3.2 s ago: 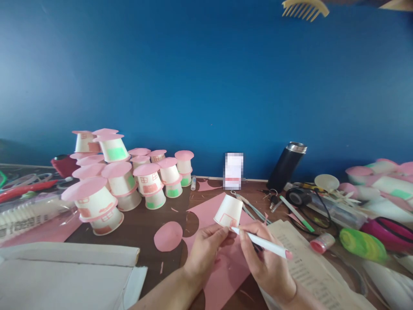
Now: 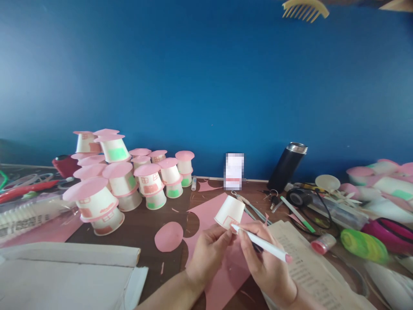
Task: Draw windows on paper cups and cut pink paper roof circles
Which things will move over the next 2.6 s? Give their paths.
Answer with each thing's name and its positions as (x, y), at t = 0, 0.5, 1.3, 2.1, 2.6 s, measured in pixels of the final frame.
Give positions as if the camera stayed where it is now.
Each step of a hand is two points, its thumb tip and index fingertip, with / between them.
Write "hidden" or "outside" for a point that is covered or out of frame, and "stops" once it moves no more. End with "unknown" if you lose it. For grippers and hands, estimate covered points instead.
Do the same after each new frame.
left hand: (235, 227)/(239, 241) (235, 229)/(238, 242) (239, 231)/(242, 231) (228, 223)/(237, 227) (232, 224)/(240, 230)

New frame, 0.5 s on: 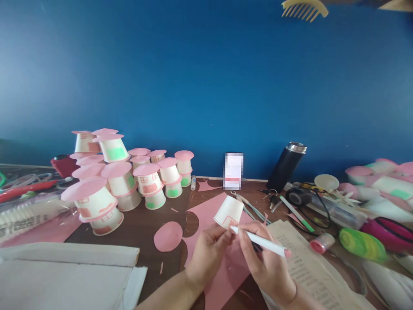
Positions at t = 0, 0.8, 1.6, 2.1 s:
left hand: (234, 229)/(238, 241) (238, 230)/(241, 230) (227, 222)/(236, 227) (231, 224)/(239, 229)

